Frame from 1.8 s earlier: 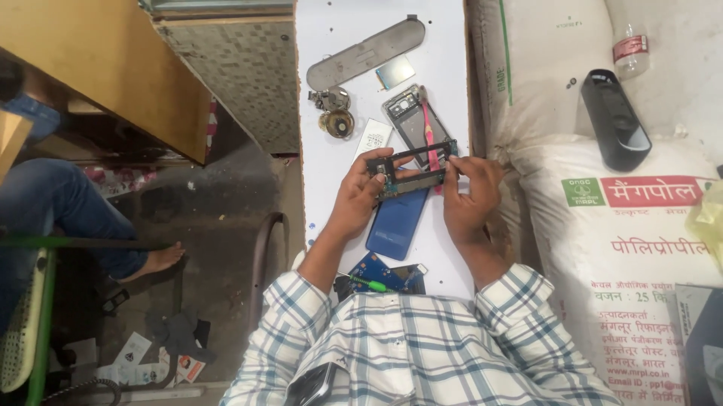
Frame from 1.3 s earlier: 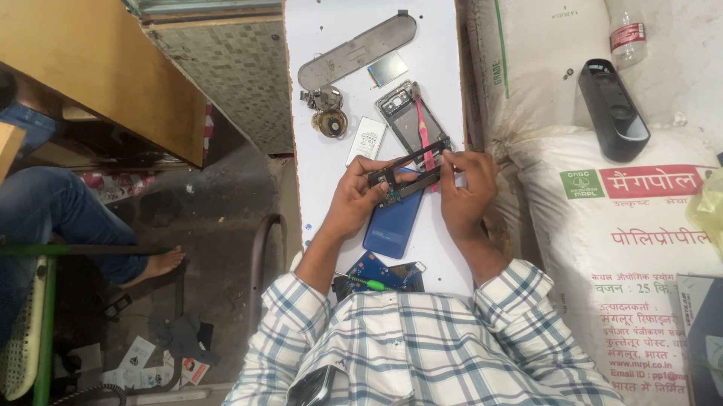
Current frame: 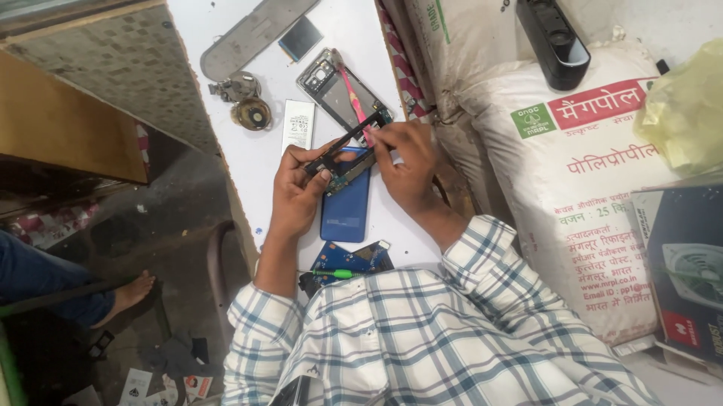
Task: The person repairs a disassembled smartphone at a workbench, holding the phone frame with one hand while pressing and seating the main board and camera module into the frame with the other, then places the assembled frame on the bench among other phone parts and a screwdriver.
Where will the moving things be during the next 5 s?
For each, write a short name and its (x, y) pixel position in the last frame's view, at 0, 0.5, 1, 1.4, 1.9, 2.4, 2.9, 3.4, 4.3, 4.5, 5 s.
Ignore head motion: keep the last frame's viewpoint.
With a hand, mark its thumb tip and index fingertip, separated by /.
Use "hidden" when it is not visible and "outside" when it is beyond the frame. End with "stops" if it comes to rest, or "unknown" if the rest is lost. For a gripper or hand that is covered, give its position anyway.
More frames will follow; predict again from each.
black phone frame with main board: (349, 151) (354, 143) (364, 144) (365, 144) (372, 145) (377, 144) (378, 145) (379, 146) (377, 145) (367, 135) (367, 135)
left hand: (329, 168)/(324, 155) (338, 162)/(330, 150) (344, 163)/(338, 148) (347, 162)/(342, 146) (354, 161)/(351, 146) (359, 161)/(357, 144) (360, 162)/(359, 145) (360, 163)/(358, 145) (350, 163)/(344, 149) (341, 160)/(335, 145) (356, 175)/(341, 152)
right hand: (374, 136)/(372, 128) (374, 133)/(374, 131) (370, 144)/(365, 142) (373, 146)/(363, 147) (370, 152)/(366, 151) (382, 141)/(376, 141) (378, 147)/(376, 150) (375, 154)/(370, 154) (397, 157)/(398, 158) (404, 147)/(405, 146) (402, 158)/(403, 150)

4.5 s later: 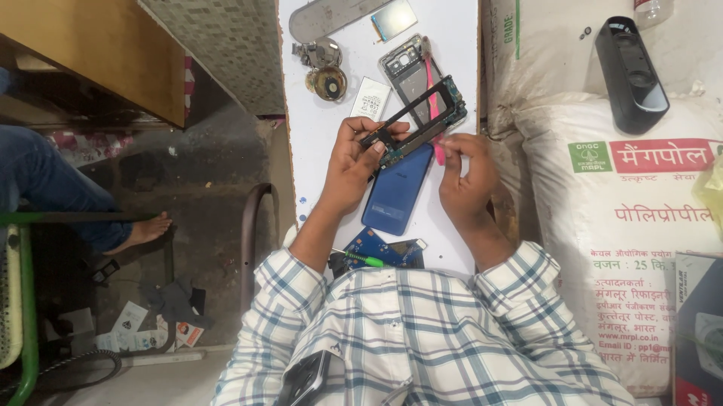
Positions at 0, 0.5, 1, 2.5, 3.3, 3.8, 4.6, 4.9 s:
black phone frame with main board: (415, 124) (415, 124) (388, 148) (405, 141) (404, 144) (406, 142) stops
left hand: (381, 144)/(379, 128) (392, 164)/(383, 136) (392, 161)/(395, 156) (371, 135)/(385, 109) (383, 156)/(389, 127) (378, 146)/(385, 138) (383, 146)/(395, 129) (390, 146)/(402, 126)
right hand: (450, 145)/(452, 144) (447, 156)/(450, 148) (426, 164)/(428, 158) (446, 143)/(451, 140) (435, 145)/(435, 137) stops

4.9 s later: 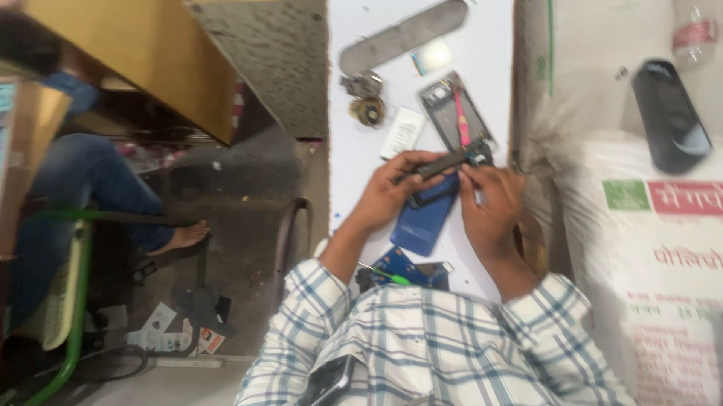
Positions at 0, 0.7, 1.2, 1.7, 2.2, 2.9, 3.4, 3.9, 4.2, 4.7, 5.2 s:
black phone frame with main board: (443, 173) (447, 160) (448, 159) (449, 160) (442, 172) (434, 176) stops
left hand: (422, 175)/(435, 157) (426, 165)/(444, 143) (426, 163)/(443, 141) (426, 165)/(443, 142) (421, 177)/(435, 155) (407, 183)/(423, 161) (408, 184)/(424, 162) (408, 183)/(424, 161) (409, 184)/(425, 161) (413, 188)/(430, 164) (414, 187)/(432, 165)
right hand: (461, 176)/(464, 169) (456, 166)/(456, 161) (453, 168)/(452, 158) (452, 166)/(451, 163) (449, 177)/(449, 172) (445, 181)/(447, 176) (444, 178)/(448, 181) (445, 179)/(448, 179) (456, 176)/(460, 170) stops

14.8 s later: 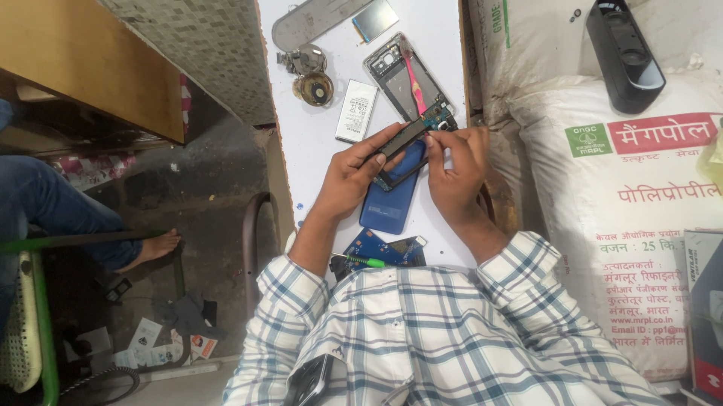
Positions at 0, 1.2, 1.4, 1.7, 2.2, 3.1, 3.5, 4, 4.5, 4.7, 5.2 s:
right hand: (429, 138)/(432, 134) (426, 137)/(427, 135) (424, 138)/(427, 134) (425, 138)/(428, 136) (424, 137)/(427, 134) (421, 141)/(422, 138) (426, 139)/(426, 135) (415, 146)/(415, 143) (419, 143)/(418, 141) (414, 146)/(414, 143) (449, 139)/(453, 135)

